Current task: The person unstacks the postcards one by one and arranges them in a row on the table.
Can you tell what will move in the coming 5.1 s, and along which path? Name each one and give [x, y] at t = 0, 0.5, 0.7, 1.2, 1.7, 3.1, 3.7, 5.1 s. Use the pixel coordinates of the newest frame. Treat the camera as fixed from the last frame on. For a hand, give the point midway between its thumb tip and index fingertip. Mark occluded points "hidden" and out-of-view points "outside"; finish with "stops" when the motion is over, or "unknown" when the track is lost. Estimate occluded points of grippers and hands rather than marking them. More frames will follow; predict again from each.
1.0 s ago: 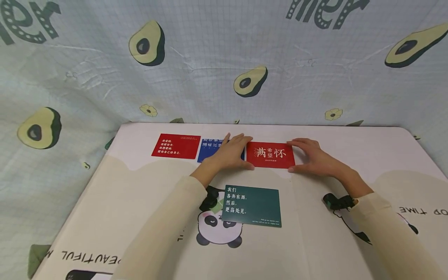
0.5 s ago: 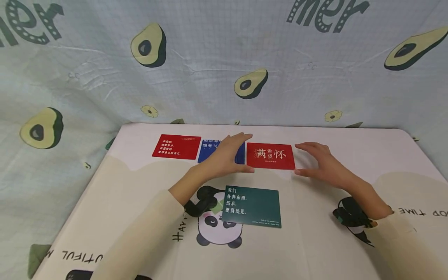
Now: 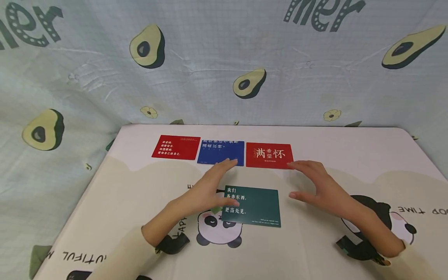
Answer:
dark green postcard with white text: [251, 206] [251, 206] [252, 206] [252, 206] [252, 206] [257, 199] [273, 192] [316, 161]
left hand: [235, 182] [228, 197] [228, 199] [228, 201] [228, 201] [239, 200] [256, 193] [292, 158]
right hand: [286, 181] [275, 202] [273, 206] [270, 209] [269, 210] [272, 206] [283, 201] [327, 168]

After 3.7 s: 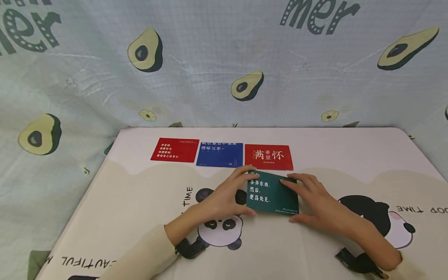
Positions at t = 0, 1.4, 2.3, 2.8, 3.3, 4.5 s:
dark green postcard with white text: [272, 193] [314, 161] stops
left hand: [255, 194] [290, 159] [296, 157] stops
right hand: [282, 202] [325, 168] stops

